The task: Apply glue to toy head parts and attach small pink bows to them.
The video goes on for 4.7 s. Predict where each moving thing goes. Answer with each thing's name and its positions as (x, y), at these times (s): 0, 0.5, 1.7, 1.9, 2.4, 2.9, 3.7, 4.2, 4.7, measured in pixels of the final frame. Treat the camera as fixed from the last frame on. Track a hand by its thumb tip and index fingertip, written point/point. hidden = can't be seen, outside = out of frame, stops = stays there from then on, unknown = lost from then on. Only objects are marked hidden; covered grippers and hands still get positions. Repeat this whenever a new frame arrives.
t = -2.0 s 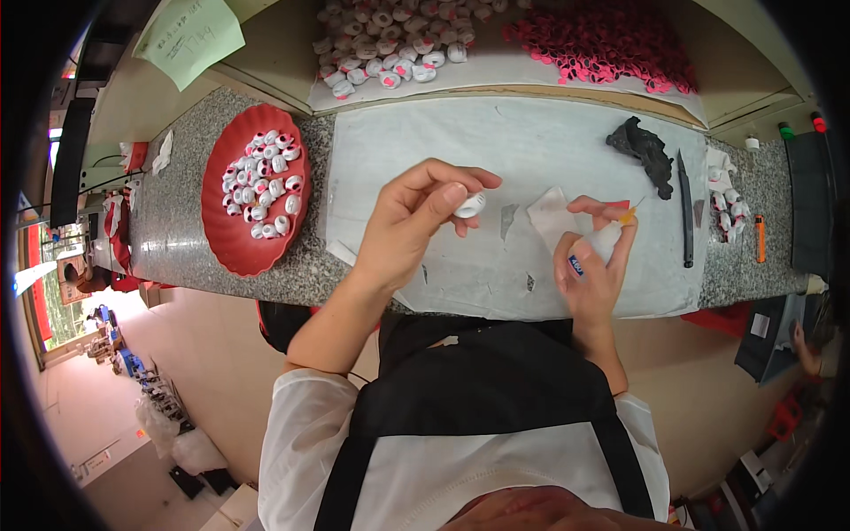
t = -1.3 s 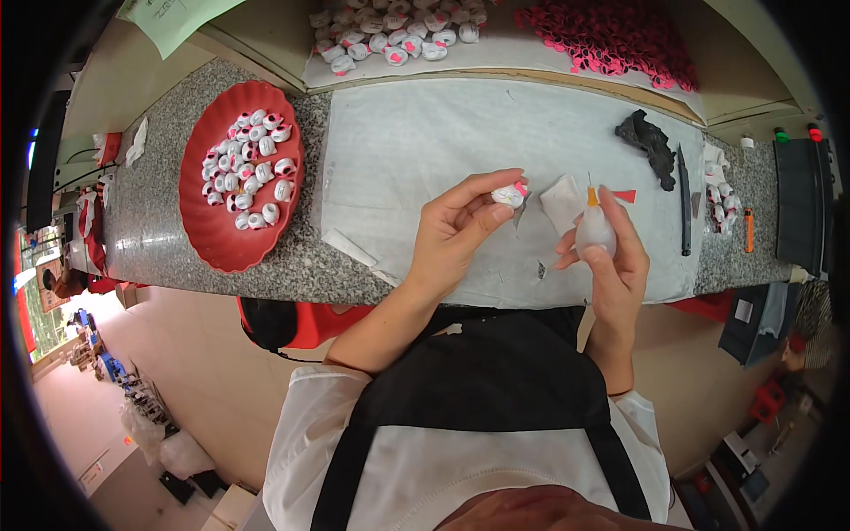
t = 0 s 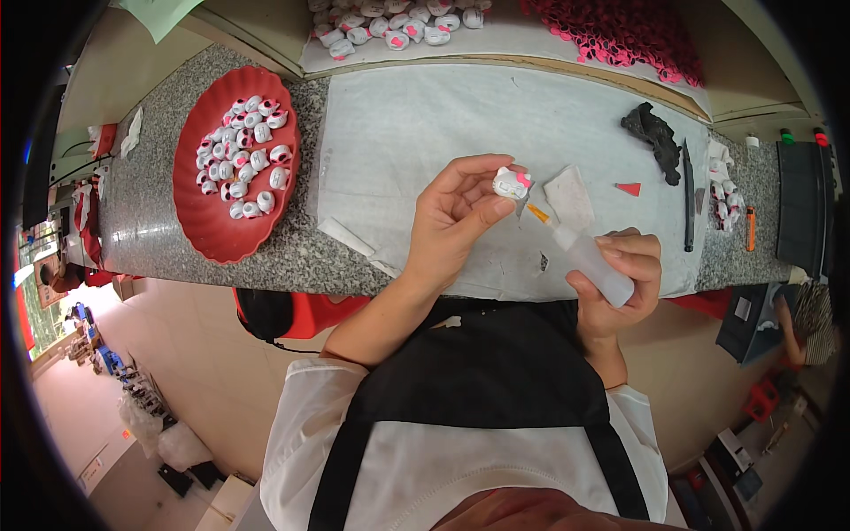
glue bottle with orange needle tip: (595, 265) (600, 268) (597, 271) (619, 255) (565, 19) (608, 131) (602, 212) (589, 207) (580, 210)
white toy cat head: (511, 183) (514, 187) (515, 191) (506, 183) (482, 166) (491, 172) (511, 187) (520, 198) (517, 197)
tiny pink toy sunglasses: hidden hidden hidden hidden hidden (562, 123) (537, 211) (526, 208) (524, 205)
left hand: (511, 205)/(505, 160) (511, 208)/(506, 163) (515, 211)/(515, 176) (507, 203)/(498, 162) (486, 188)/(469, 148) (490, 194)/(482, 150) (510, 207)/(502, 166) (514, 213)/(516, 184) (516, 216)/(517, 180)
right hand: (560, 283)/(606, 256) (563, 280)/(613, 258) (560, 282)/(608, 264) (589, 255)/(633, 238) (562, 28)/(567, 12) (570, 133)/(569, 125) (558, 209)/(567, 203) (544, 213)/(552, 203) (536, 212)/(545, 203)

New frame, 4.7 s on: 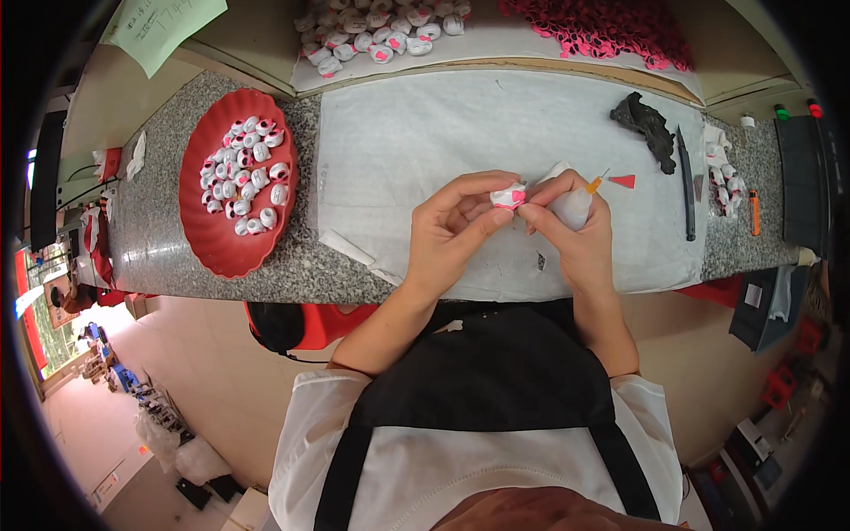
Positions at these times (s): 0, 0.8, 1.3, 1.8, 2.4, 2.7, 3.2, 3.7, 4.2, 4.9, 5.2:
glue bottle with orange needle tip: (572, 207) (568, 218) (568, 223) (572, 223) (574, 222) (629, 210) (596, 240) (608, 226) (572, 230) (585, 219) (567, 215)
white toy cat head: (507, 198) (520, 214) (519, 219) (521, 215) (524, 227) (494, 192) (496, 195) (498, 196) (485, 192) (532, 208) (518, 203)
tiny pink toy sunglasses: (515, 206) (524, 225) hidden hidden (528, 238) (499, 201) (508, 197) (510, 204) (500, 201) (542, 215) (519, 207)
folded white tissue: (556, 173) (556, 173) (556, 173) (556, 173) (556, 173) (556, 173) (548, 202) (553, 194) (516, 202) (543, 165) (543, 165)
left hand: (508, 217)/(506, 181) (510, 230)/(520, 201) (508, 229)/(518, 207) (512, 230)/(521, 198) (513, 241)/(521, 214) (496, 214)/(492, 175) (496, 210)/(489, 177) (493, 210)/(493, 179) (479, 203)/(479, 174) (524, 223)/(532, 186) (509, 217)/(500, 164)
right hand: (528, 212)/(536, 202) (522, 233)/(524, 198) (522, 236)/(525, 202) (530, 233)/(527, 199) (536, 240)/(528, 204) (586, 209)/(589, 182) (555, 215)/(558, 198) (560, 210)/(567, 196) (532, 206)/(542, 191) (542, 218)/(550, 193) (525, 219)/(526, 181)

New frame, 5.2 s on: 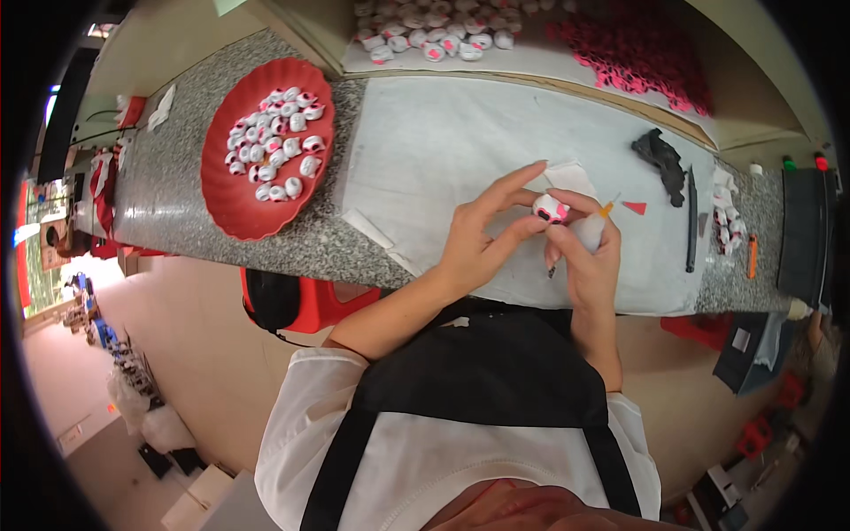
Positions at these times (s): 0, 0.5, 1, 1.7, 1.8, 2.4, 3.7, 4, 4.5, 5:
glue bottle with orange needle tip: (588, 230) (587, 230) (607, 209) (626, 244) (634, 243) (621, 240) (646, 234) (651, 258) (617, 279) (614, 280)
white toy cat head: (551, 208) (559, 210) (532, 210) (554, 229) (548, 220) (438, 176) (302, 185) stops
white toy cat head: hidden hidden hidden hidden hidden hidden (535, 174) (535, 190) (541, 199) (541, 200)
tiny pink toy sunglasses: (547, 215) (562, 210) (535, 201) (561, 227) (554, 217) hidden hidden hidden hidden hidden
folded white tissue: (570, 179) (570, 179) (574, 184) (588, 227) (595, 221) (576, 177) stops
left hand: (537, 222)/(537, 173) (511, 216)/(505, 222) (540, 227)/(535, 198) (549, 235)/(551, 206) (546, 231)/(549, 202) (443, 179)/(444, 157) (532, 187)/(540, 155) (531, 208)/(531, 167) (535, 220)/(537, 177) (537, 221)/(538, 178)
right hand: (550, 227)/(556, 194) (569, 219)/(556, 199) (592, 198)/(602, 187) (583, 231)/(596, 230) (589, 229)/(601, 227) (594, 230)/(600, 222) (634, 246)/(648, 213) (635, 269)/(672, 246) (578, 294)/(640, 272) (574, 296)/(637, 274)

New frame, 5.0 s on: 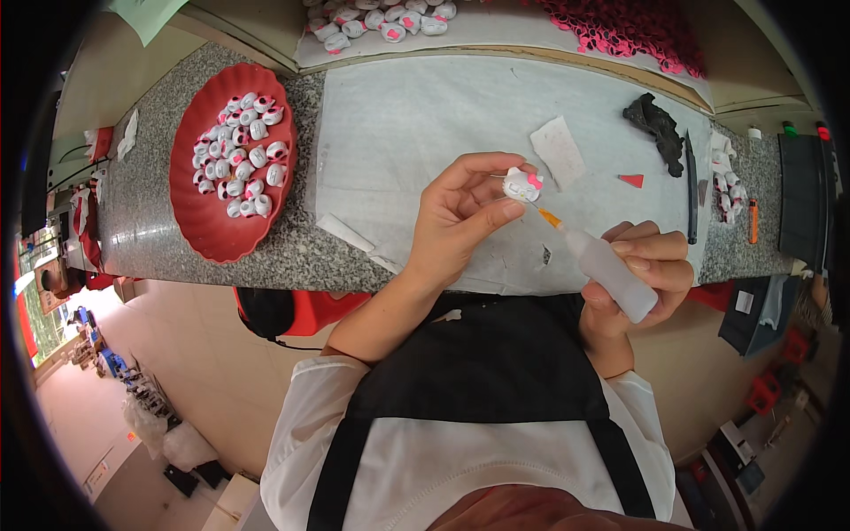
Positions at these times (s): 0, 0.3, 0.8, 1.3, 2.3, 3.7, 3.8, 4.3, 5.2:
glue bottle with orange needle tip: (612, 275) (615, 275) (608, 281) (607, 282) (608, 212) (770, 173) (767, 168) (764, 226) (608, 216)
white toy cat head: (522, 185) (521, 185) (525, 190) (523, 190) (535, 191) (760, 157) stops
left hand: (519, 210)/(515, 160) (518, 209)/(514, 159) (521, 215)/(519, 165) (521, 217)/(516, 168) (531, 216)/(526, 173) (485, 173)/(490, 137) (466, 148)/(468, 117) outside (511, 4)/outside
right hand: (568, 295)/(638, 266) (578, 296)/(639, 268) (562, 299)/(631, 273) (572, 305)/(629, 274) (582, 213)/(598, 184) (761, 164)/(761, 165) (759, 164)/(760, 166) (757, 206)/(764, 198) (603, 229)/(616, 194)

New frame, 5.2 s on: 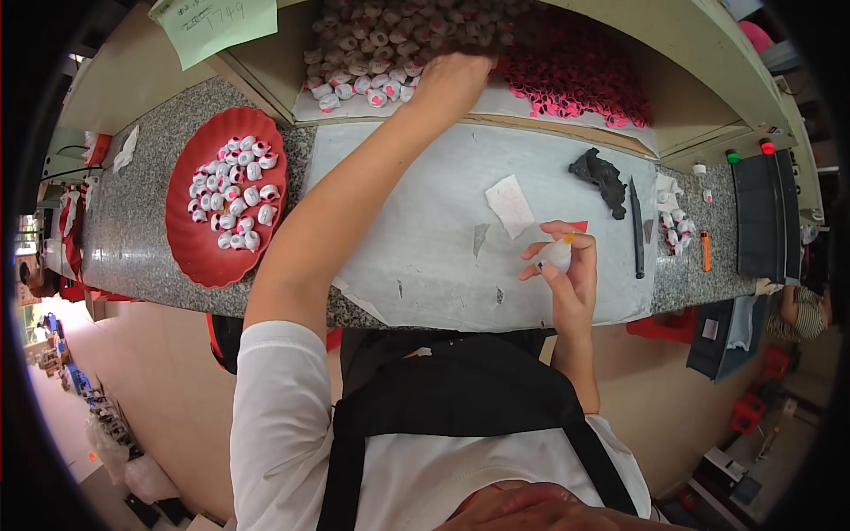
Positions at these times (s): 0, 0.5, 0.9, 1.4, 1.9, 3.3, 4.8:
glue bottle with orange needle tip: (555, 255) (607, 229) (573, 276) (546, 286) (548, 284) (541, 287) (556, 240)
white toy cat head: hidden (455, 218) (460, 225) (467, 230) (467, 231) (469, 233) (460, 221)
left hand: (483, 74)/(490, 69) (461, 217)/(472, 190) (462, 242)/(463, 205) (468, 249)/(463, 209) (467, 250)/(464, 211) (471, 253)/(469, 216) (463, 241)/(456, 207)
right hand: (551, 265)/(562, 236) (610, 242)/(611, 213) (557, 292)/(590, 261) (512, 308)/(567, 274) (513, 302)/(568, 271) (504, 302)/(556, 274) (515, 239)/(522, 232)

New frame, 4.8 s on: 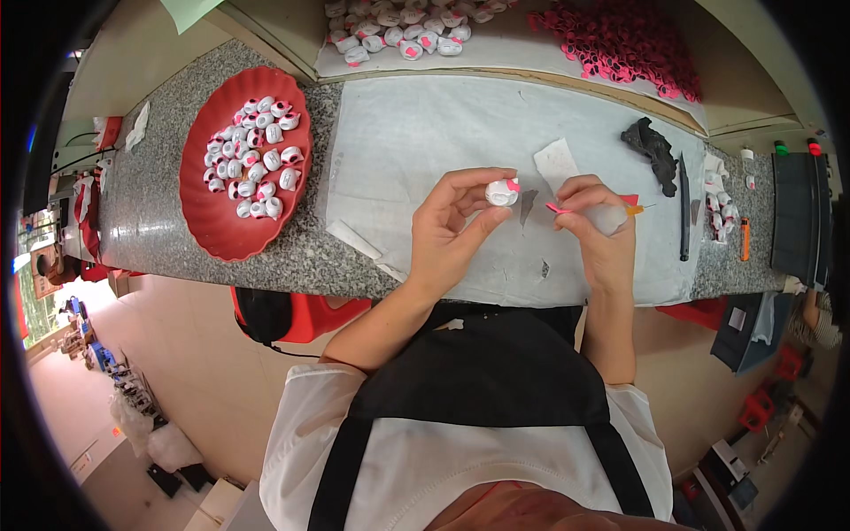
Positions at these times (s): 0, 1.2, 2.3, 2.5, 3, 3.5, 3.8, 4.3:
glue bottle with orange needle tip: (606, 218) (575, 227) (571, 233) (570, 231) (571, 226) (575, 236) (575, 237) (590, 235)
white toy cat head: (502, 191) (518, 216) (527, 220) (526, 220) (528, 220) (538, 229) (501, 215) (241, 169)
tiny pink toy sunglasses: (556, 208) (522, 226) (526, 230) (524, 230) (526, 228) hidden hidden hidden
left hand: (505, 214)/(497, 175) (517, 234)/(519, 201) (513, 238)/(523, 208) (514, 239)/(522, 208) (517, 234)/(528, 208) (527, 242)/(539, 219) (492, 231)/(495, 198) (263, 159)/(248, 136)
right hand: (561, 213)/(568, 206) (532, 230)/(545, 219) (532, 239)/(528, 205) (532, 238)/(527, 205) (537, 233)/(531, 205) (549, 240)/(545, 213) (549, 231)/(546, 195) (559, 230)/(559, 205)

